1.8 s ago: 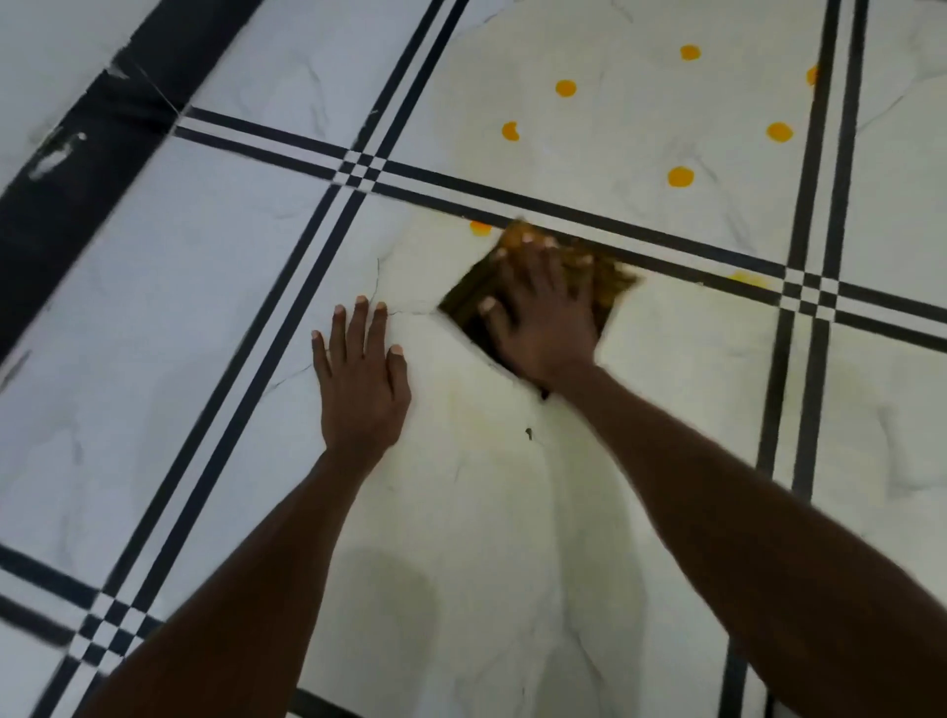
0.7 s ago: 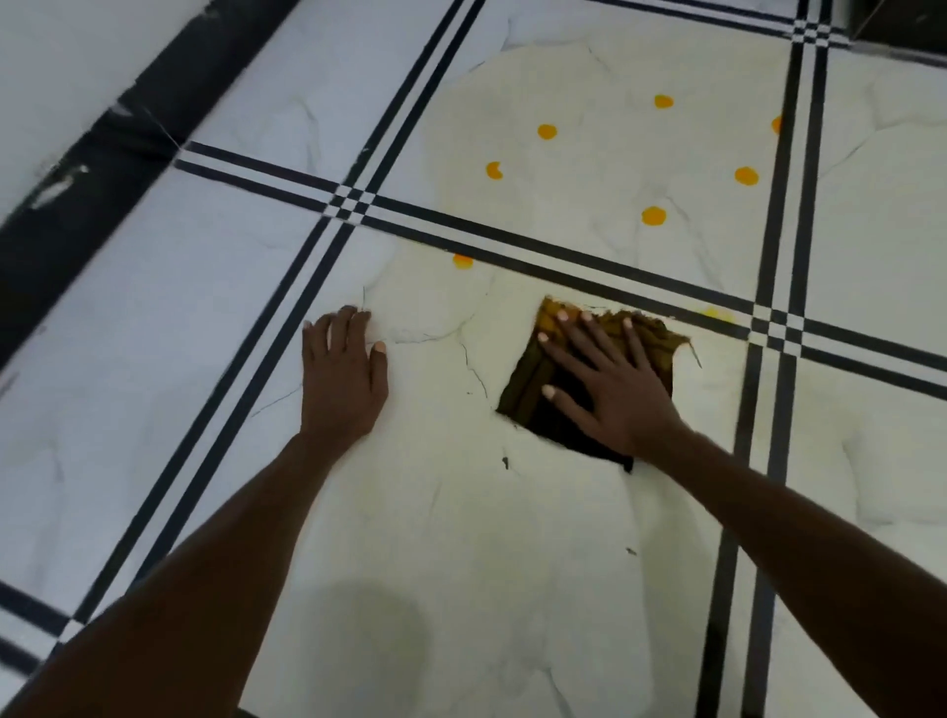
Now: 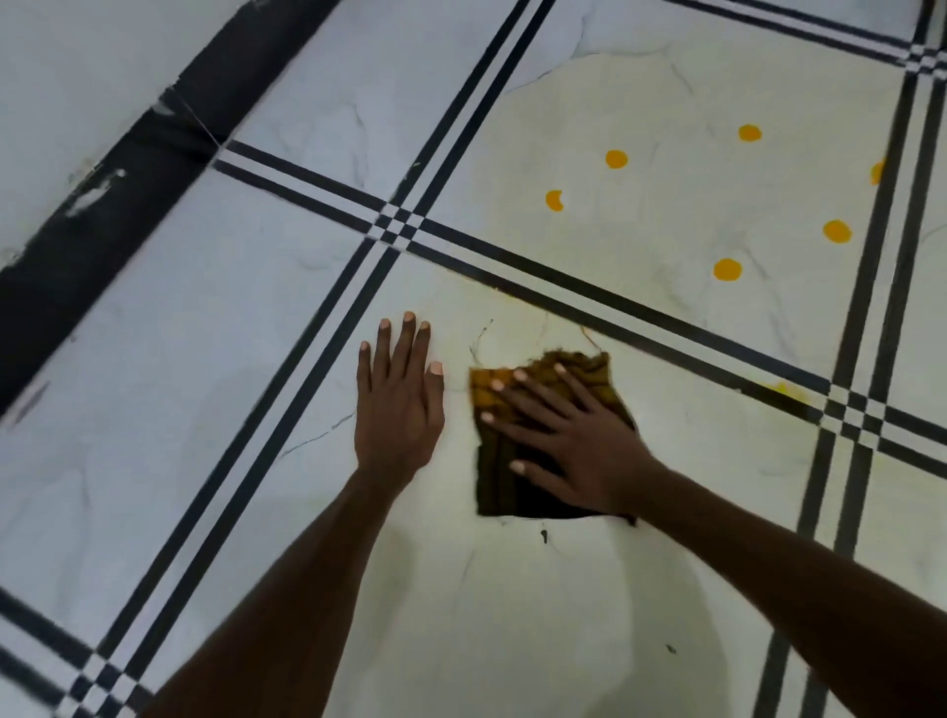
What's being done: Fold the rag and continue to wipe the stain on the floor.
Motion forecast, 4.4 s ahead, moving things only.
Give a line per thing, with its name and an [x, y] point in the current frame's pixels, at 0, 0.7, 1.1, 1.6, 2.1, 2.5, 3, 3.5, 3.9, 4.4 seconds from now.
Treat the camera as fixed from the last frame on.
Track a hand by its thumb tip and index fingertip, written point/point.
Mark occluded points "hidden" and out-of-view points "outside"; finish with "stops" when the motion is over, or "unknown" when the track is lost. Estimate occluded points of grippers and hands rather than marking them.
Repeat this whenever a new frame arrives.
dark brown and orange plaid rag: [550, 440] [689, 423] [640, 466] [687, 409] [653, 374] [737, 431] [673, 455] [683, 437] [815, 274] [740, 370]
left hand: [430, 366]/[420, 325] [437, 367]/[420, 325] [446, 376]/[427, 331] [540, 384]/[540, 340] [541, 382]/[540, 340] [543, 385]/[536, 345] [650, 369]/[617, 376] [712, 350]/[723, 330] [722, 261]/[749, 250] [633, 347]/[668, 342]
right hand: [516, 461]/[489, 412] [648, 422]/[641, 369] [598, 465]/[589, 407] [649, 396]/[663, 346] [614, 361]/[626, 315] [699, 418]/[702, 362] [700, 427]/[692, 383] [713, 416]/[717, 399] [878, 323]/[874, 308] [762, 366]/[761, 365]

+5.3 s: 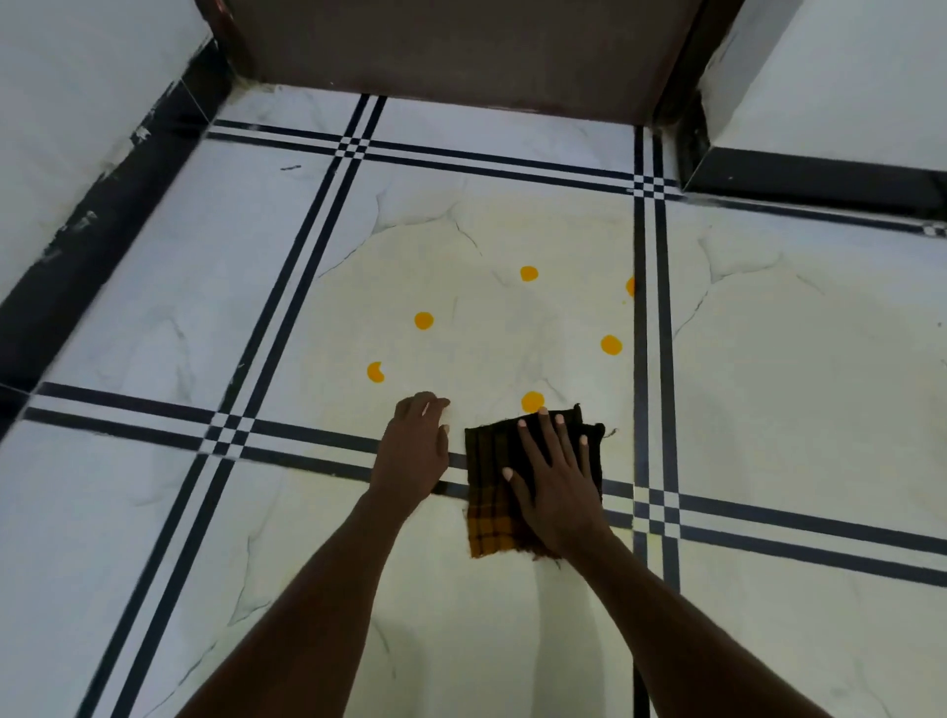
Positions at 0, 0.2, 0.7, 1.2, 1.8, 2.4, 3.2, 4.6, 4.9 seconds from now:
dark brown and orange plaid rag: [531, 484] [539, 480] [617, 315] [630, 317] [593, 286] [540, 309] [414, 357] [489, 388] [417, 442]
left hand: [440, 428]/[442, 404] [451, 393]/[455, 373] [456, 385]/[457, 352] [456, 383]/[457, 350] [458, 383]/[458, 349] [456, 384]/[452, 354] [316, 399]/[292, 373] stops
right hand: [511, 466]/[527, 420] [519, 463]/[537, 417] [596, 299]/[624, 285] [610, 304]/[628, 275] [573, 272]/[589, 247] [517, 300]/[529, 269] [387, 357]/[384, 324] [465, 394]/[448, 358] [389, 452]/[374, 409]

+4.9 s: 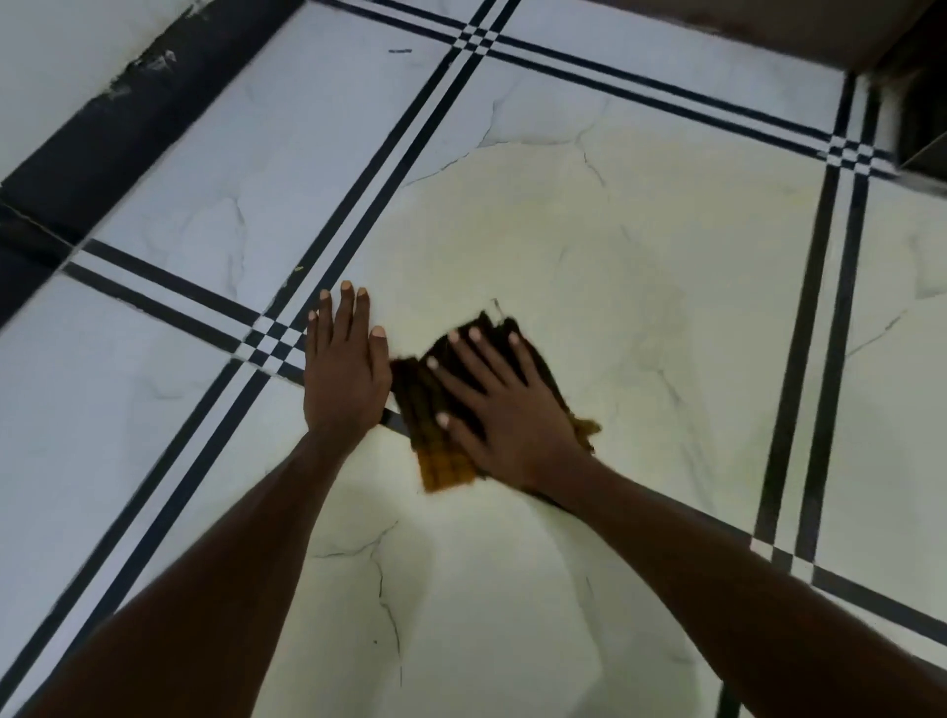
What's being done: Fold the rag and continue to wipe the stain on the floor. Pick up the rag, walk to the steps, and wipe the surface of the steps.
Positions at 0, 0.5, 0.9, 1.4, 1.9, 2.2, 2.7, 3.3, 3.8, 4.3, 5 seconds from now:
dark brown and orange plaid rag: [485, 407] [528, 328] [571, 394] [589, 297] [588, 281] [690, 178] hidden hidden hidden hidden hidden
left hand: [375, 329]/[357, 292] [388, 320]/[369, 298] [550, 358]/[525, 348] [622, 243]/[601, 225] [580, 239]/[537, 193] [709, 213]/[659, 170] unknown
right hand: [450, 411]/[442, 354] [494, 320]/[500, 281] [637, 334]/[632, 310] [655, 302]/[604, 319] [645, 269]/[631, 256] [734, 147]/[695, 143] unknown

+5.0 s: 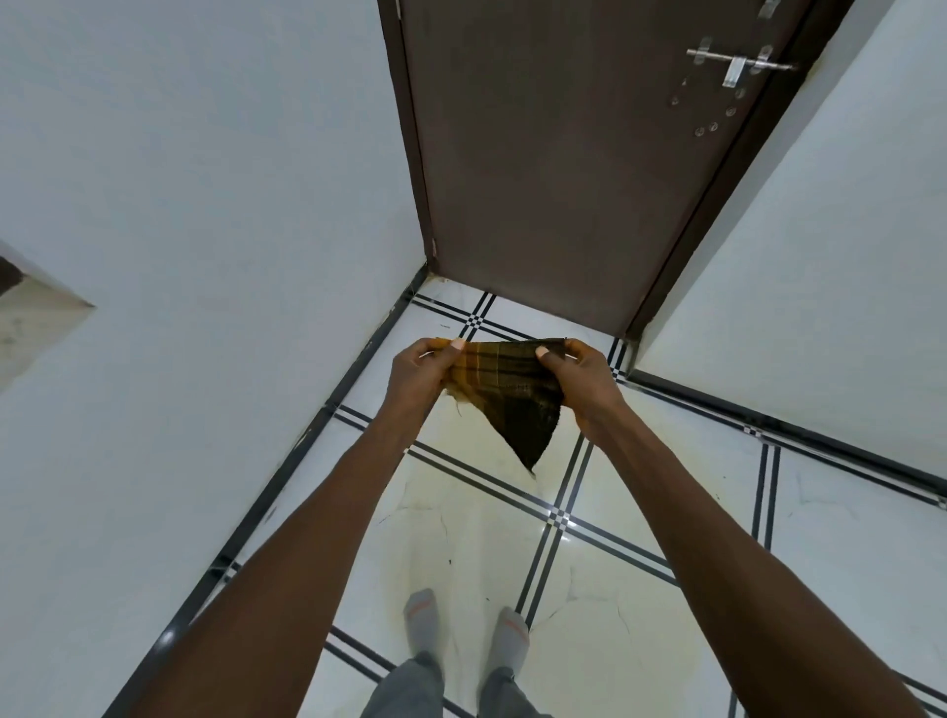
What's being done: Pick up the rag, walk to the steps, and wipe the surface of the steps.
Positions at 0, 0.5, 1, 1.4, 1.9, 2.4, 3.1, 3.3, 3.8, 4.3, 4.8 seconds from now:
dark brown and orange plaid rag: [507, 388] [495, 410] [502, 385] [501, 387] [495, 408] [473, 454] outside outside hidden hidden hidden
left hand: [459, 344]/[459, 348] [474, 370]/[463, 342] [466, 372]/[457, 364] [456, 332]/[461, 349] [477, 425]/[471, 388] [436, 457]/[436, 442] outside/[182, 714] outside unknown
right hand: [539, 351]/[539, 347] [529, 385]/[529, 359] [552, 364]/[550, 359] [556, 338]/[544, 341] [524, 433]/[523, 405] [507, 452]/[524, 444] outside/[278, 715] outside unknown

